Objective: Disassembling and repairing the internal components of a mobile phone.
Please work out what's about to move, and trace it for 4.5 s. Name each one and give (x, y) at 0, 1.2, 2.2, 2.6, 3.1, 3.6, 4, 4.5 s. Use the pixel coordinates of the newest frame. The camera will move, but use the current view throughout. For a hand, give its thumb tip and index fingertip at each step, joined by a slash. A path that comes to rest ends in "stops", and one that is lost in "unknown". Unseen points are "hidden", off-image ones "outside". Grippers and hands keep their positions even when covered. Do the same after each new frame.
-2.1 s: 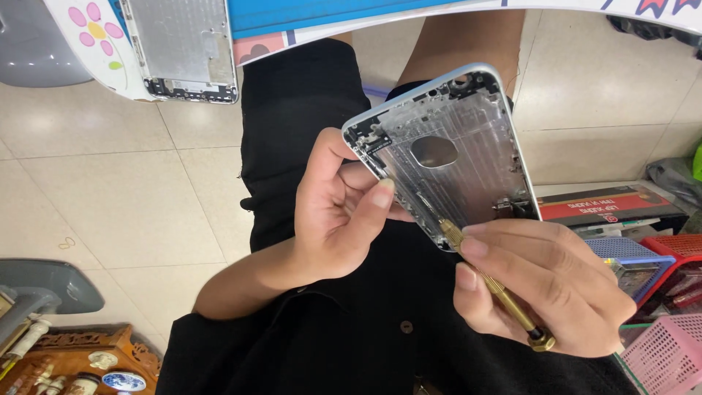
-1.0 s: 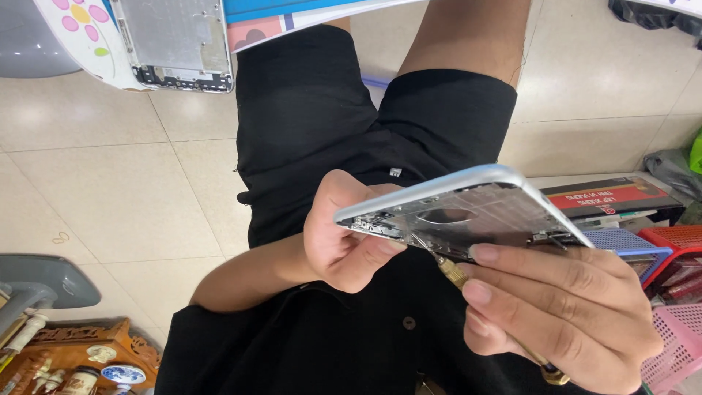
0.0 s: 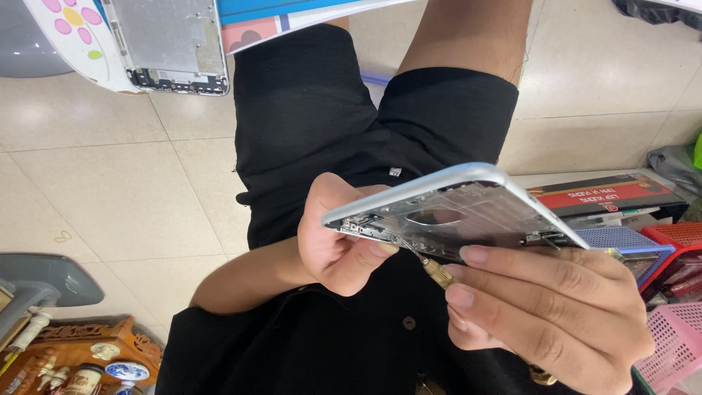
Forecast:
silver phone housing with speaker and components: (458, 218) (456, 210) (451, 207) stops
left hand: (387, 246)/(369, 209) (386, 241)/(367, 207) (384, 241)/(364, 212) (384, 240)/(365, 210) (381, 240)/(362, 213) (383, 238)/(363, 211) (382, 236)/(363, 209) (378, 239)/(356, 175)
right hand: (453, 297)/(462, 282) (445, 289)/(460, 277) (438, 297)/(451, 281) (438, 290)/(449, 278) (439, 289)/(451, 280) (444, 287)/(455, 280) (439, 291)/(448, 281) (433, 303)/(441, 286)

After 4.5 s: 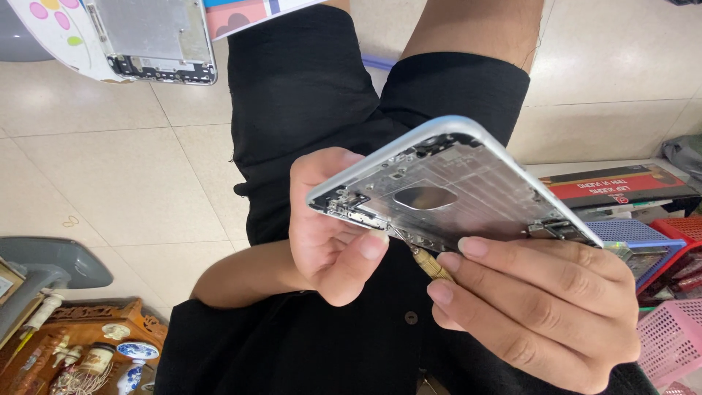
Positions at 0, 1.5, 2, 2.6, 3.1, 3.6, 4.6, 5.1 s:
silver phone housing with speaker and components: (455, 197) (450, 175) (447, 246) (461, 244) (456, 242) (450, 235) (446, 230) (440, 212)
gold precision screwdriver: (435, 270) (542, 322) (481, 283) (492, 283) (480, 274) (473, 260) (495, 231) (485, 224)
left hand: (378, 234)/(355, 167) (390, 182)/(403, 95) (406, 221)/(463, 144) (411, 218)/(466, 151) (410, 214)/(457, 151) (402, 209)/(449, 144) (390, 188)/(435, 133) (380, 174)/(420, 125)
right hand: (434, 302)/(443, 285) (550, 347)/(560, 324) (491, 309)/(497, 297) (495, 293)/(518, 290) (479, 283)/(503, 276) (481, 273)/(497, 259) (504, 277)/(513, 213) (491, 263)/(509, 227)

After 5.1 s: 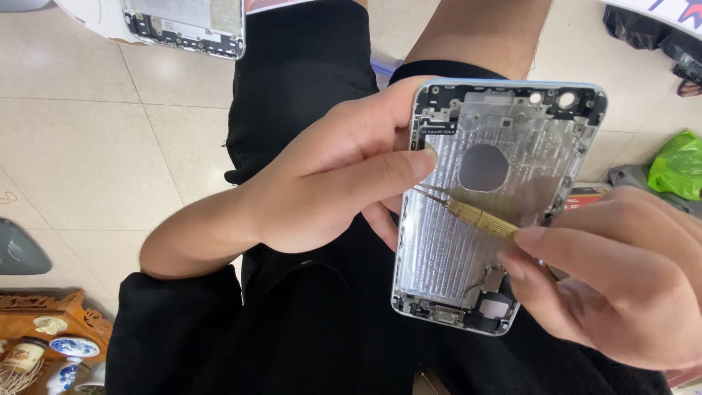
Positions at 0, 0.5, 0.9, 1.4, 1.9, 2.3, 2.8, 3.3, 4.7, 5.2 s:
silver phone housing with speaker and components: (483, 206) (478, 198) (479, 195) (467, 194) (460, 155) (432, 69) outside outside outside outside
gold precision screwdriver: (505, 228) (506, 205) (506, 197) (499, 193) (531, 158) (601, 65) (540, 82) (522, 102) outside outside
left hand: (427, 158)/(470, 116) (429, 138)/(481, 103) (434, 132)/(487, 90) (426, 135)/(479, 81) (424, 92)/(466, 31) (393, 7)/outside outside outside (502, 114)/(509, 101) (519, 85)/(518, 77)
right hand: (503, 269)/(533, 233) (514, 228)/(543, 185) (507, 205)/(552, 178) (495, 200)/(535, 181) (521, 178)/(552, 134) (632, 88)/(619, 47) (543, 100)/(513, 112) (469, 117)/(515, 129) outside outside

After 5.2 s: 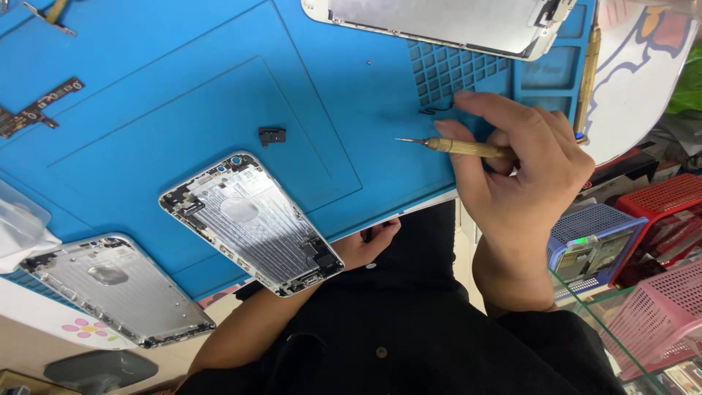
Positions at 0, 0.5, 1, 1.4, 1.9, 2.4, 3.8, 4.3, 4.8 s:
silver phone housing with speaker and components: (252, 225) (252, 225) (252, 225) (252, 225) (252, 225) (252, 225) (252, 225) (275, 222) (300, 328)
gold precision screwdriver: (472, 148) (463, 144) (462, 140) (447, 156) (397, 376) outside (333, 263) (380, 253) (392, 340)
small black flex cable: (437, 110) (441, 106) (413, 209) (395, 276) (376, 346) (370, 359) hidden hidden hidden
left hand: (395, 227)/(393, 220) (395, 234)/(391, 224) (392, 256)/(391, 240) (388, 258)/(389, 244) (348, 390)/(365, 381) outside (277, 278)/(178, 262) (262, 278)/(199, 253) outside/(239, 294)
right hand: (434, 122)/(469, 99) (446, 130)/(458, 129) (454, 128)/(465, 135) (448, 152)/(464, 170) (383, 366)/(385, 372) (373, 390)/outside (317, 274)/(311, 260) (355, 261)/(350, 249) (372, 345)/(371, 340)

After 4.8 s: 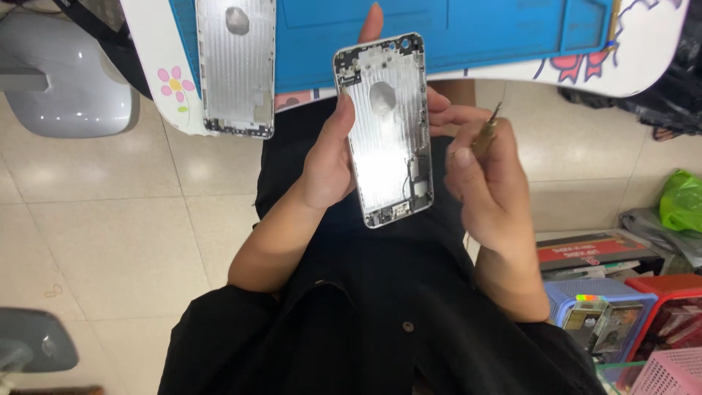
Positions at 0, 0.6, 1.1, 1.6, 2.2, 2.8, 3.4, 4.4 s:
silver phone housing with speaker and components: (386, 132) (425, 243) (424, 240) (427, 230) (434, 233) (435, 234) (436, 230) (426, 204)
gold precision screwdriver: (484, 137) (424, 181) (441, 196) (427, 233) (434, 234) (435, 235) (433, 220) (557, 183)
small black flex cable: hidden hidden (407, 176) (418, 174) (425, 176) (424, 175) hidden (412, 138)
left hand: (338, 92)/(375, 26) (377, 194)/(455, 185) (374, 196)/(426, 156) (370, 193)/(429, 164) (393, 206)/(448, 211) (398, 213)/(443, 219) (382, 185)/(449, 160) (377, 147)/(444, 124)
right hand: (460, 146)/(458, 146) (425, 170)/(424, 164) (435, 178)/(429, 171) (408, 226)/(405, 186) (420, 226)/(414, 180) (414, 228)/(417, 177) (418, 223)/(415, 172) (524, 200)/(559, 170)

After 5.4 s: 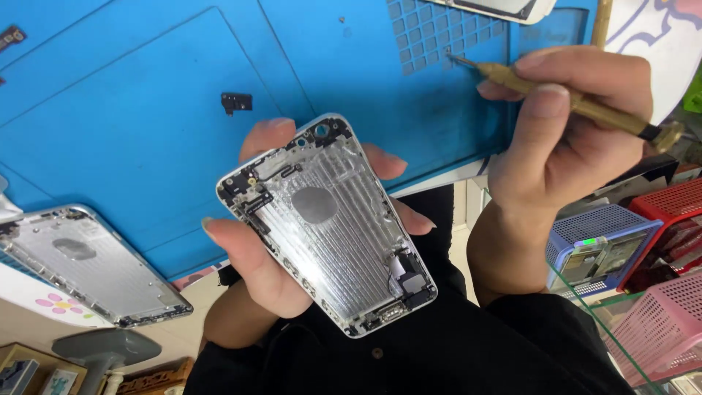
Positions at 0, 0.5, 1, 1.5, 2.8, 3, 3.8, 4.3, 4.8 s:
silver phone housing with speaker and components: (329, 225) (322, 206) (322, 224) (220, 314) (188, 290) (196, 268) (215, 290) stops
gold precision screwdriver: (570, 101) (569, 95) (576, 94) (424, 308) (324, 233) (322, 218) (420, 369) outside outside
small black flex cable: (272, 176) (271, 175) (275, 182) (173, 219) hidden hidden hidden hidden hidden
left hand: (200, 217)/(287, 133) (197, 218)/(278, 130) (184, 228)/(272, 134) (118, 289)/(182, 153) (314, 274)/(312, 232) (308, 254)/(314, 238) (315, 394)/(282, 381) outside (337, 392)/outside
right hand: (544, 87)/(539, 71) (551, 78)/(554, 62) (569, 93)/(567, 61) (420, 338)/(410, 303) (313, 227)/(298, 223) (309, 209)/(288, 208) (430, 384)/(407, 352) outside/(387, 380) outside/(409, 381)

